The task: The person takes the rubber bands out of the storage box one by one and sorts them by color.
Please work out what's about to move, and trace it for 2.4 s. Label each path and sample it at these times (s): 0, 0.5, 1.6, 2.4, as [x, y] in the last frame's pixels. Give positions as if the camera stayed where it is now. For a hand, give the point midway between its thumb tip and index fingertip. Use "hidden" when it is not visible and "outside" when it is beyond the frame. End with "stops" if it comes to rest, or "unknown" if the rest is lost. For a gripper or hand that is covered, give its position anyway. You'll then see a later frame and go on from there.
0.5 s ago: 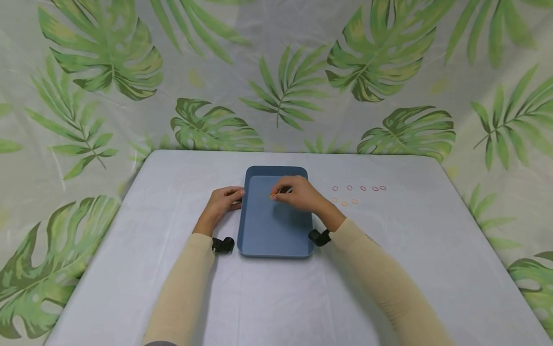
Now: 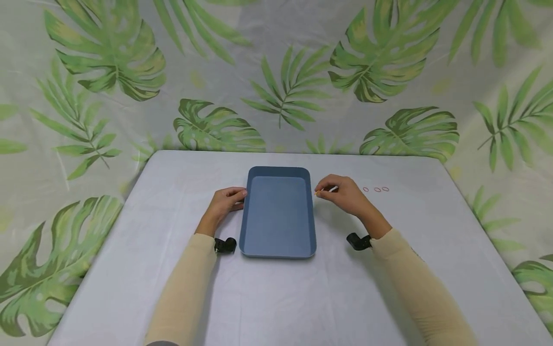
yellow-orange rubber band: [317, 194] [356, 195] [370, 203] [369, 203]
right hand: [318, 193] [359, 193] [372, 202] [371, 199]

